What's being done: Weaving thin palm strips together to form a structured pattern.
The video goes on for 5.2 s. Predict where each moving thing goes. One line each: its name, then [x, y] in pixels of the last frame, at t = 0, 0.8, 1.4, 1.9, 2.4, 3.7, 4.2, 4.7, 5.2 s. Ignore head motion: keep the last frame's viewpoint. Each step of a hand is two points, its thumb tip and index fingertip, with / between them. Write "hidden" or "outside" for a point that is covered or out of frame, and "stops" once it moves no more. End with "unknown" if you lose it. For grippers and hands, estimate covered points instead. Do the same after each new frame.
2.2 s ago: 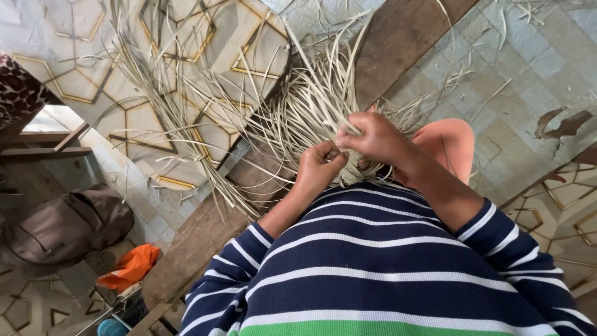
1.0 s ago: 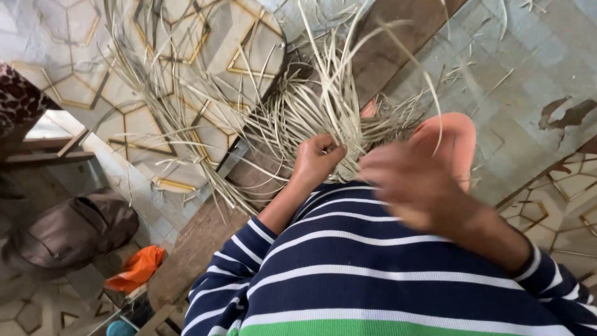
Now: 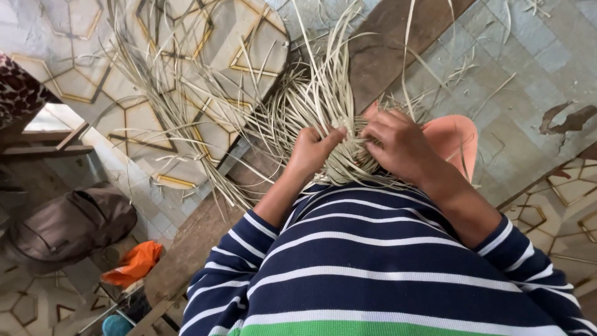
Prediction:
partly woven palm strip piece: [343, 138] [339, 127] stops
tied bundle of palm strips: [177, 126] [177, 126] [184, 148] [189, 151] [177, 132] [205, 135] [196, 141] [190, 121] [190, 121]
single palm strip: hidden hidden hidden hidden hidden [260, 187] [338, 162] [363, 123] [403, 62]
left hand: [342, 136]/[338, 144] [139, 91]/[151, 103] [197, 154]/[191, 164] [184, 131]/[192, 141] [179, 134]/[188, 136] [214, 130]/[223, 127] [211, 132]/[219, 132] [223, 155]/[215, 164] [369, 170]/[373, 141]
right hand: [360, 144]/[366, 139] [375, 174]/[381, 170] [404, 104]/[400, 99] [331, 130]/[332, 129] [391, 134]/[390, 132] [275, 185]/[269, 183] [410, 151]/[408, 142] unknown

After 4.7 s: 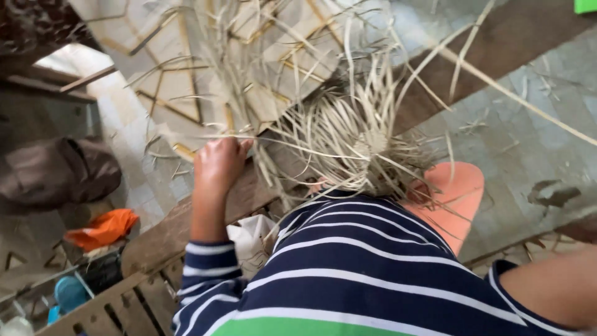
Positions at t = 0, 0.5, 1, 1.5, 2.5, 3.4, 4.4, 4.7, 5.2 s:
single palm strip: [413, 146] [475, 100] [475, 104] [477, 107] [472, 101] [482, 100] hidden hidden hidden
left hand: [256, 140]/[244, 148] [409, 190]/[422, 164] [435, 190]/[438, 179] [417, 182]/[412, 181] [359, 126]/[354, 149] [397, 164]/[393, 160] [367, 154]/[372, 147] [372, 153]/[366, 148] [377, 158]/[374, 158]

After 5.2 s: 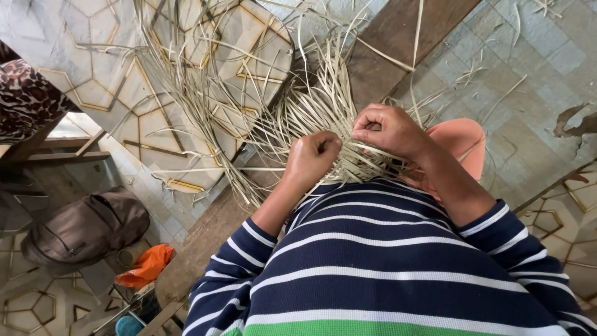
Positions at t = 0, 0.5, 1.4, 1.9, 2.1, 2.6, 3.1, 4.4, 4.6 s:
left hand: [343, 146]/[342, 146] [343, 152]/[345, 148] [347, 162]/[346, 158] [345, 158]/[349, 152] [348, 158]/[351, 154] [349, 154]/[350, 153] [341, 154]/[332, 157] [347, 154]/[339, 155] [347, 151]/[343, 152]
right hand: [352, 137]/[358, 134] [351, 144]/[353, 141] [345, 150]/[346, 144] [360, 171]/[365, 168] [358, 176]/[361, 172] [360, 159]/[360, 160] [359, 140]/[361, 126] [358, 143]/[371, 141] [354, 166]/[364, 163]

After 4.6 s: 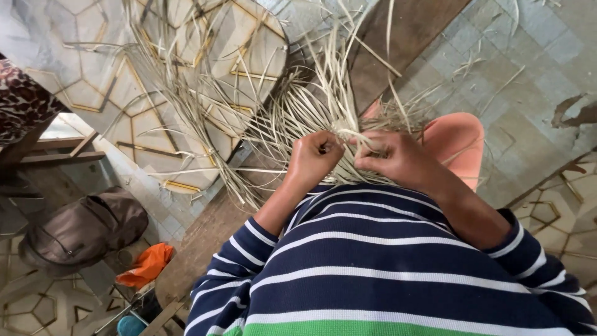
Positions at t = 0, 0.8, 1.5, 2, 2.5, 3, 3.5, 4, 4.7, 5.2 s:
left hand: [343, 149]/[340, 150] [342, 150]/[335, 154] [339, 150]/[328, 158] [342, 145]/[333, 155] [344, 150]/[341, 152] [342, 154]/[337, 155] stops
right hand: [350, 165]/[360, 162] [354, 154]/[354, 154] [359, 150]/[360, 140] [363, 133]/[370, 132] [348, 143]/[354, 137] [349, 179]/[355, 167] [348, 149]/[358, 157] [364, 141]/[370, 128] [366, 135]/[374, 136] [345, 145]/[354, 145]

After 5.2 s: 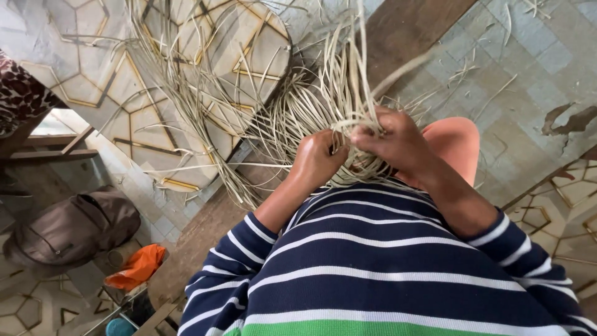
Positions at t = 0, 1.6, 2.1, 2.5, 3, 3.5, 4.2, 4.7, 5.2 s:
tied bundle of palm strips: [193, 121] [193, 121] [193, 121] [193, 121] [195, 148] [176, 144] [188, 139] [194, 141] [190, 118]
single palm strip: hidden hidden hidden hidden hidden hidden [234, 178] [360, 116] [343, 69]
left hand: [349, 151]/[339, 153] [348, 138]/[336, 151] [285, 50]/[290, 59] [192, 70]/[187, 76] [211, 158]/[200, 163] [186, 143]/[171, 138] [201, 138]/[185, 135] [208, 144]/[186, 140] [262, 158]/[266, 153]
right hand: [350, 144]/[358, 144] [380, 179]/[377, 178] [362, 178]/[358, 179] [460, 150]/[443, 147] [418, 124]/[415, 131] [301, 197]/[291, 190] [255, 194]/[255, 187] [457, 106]/[452, 97] [404, 130]/[398, 129]

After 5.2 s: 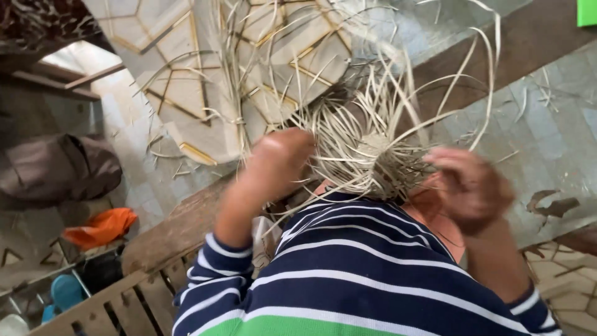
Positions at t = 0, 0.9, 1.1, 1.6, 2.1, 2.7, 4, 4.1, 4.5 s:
single palm strip: [409, 93] [429, 131] [443, 101] [435, 147] [425, 149] [423, 145] hidden hidden [419, 125]
left hand: [310, 150]/[315, 147] [398, 163]/[404, 159] [399, 172]/[399, 168] [386, 168]/[390, 180] [392, 170]/[391, 177] [380, 142]/[390, 134] [377, 161]/[377, 154] stops
right hand: [448, 163]/[441, 162] [416, 164]/[412, 150] [408, 171]/[409, 166] [468, 139]/[474, 155] [413, 174]/[412, 166] [407, 158]/[407, 157] [387, 150]/[391, 145] [389, 153]/[394, 146] [455, 129]/[457, 126]

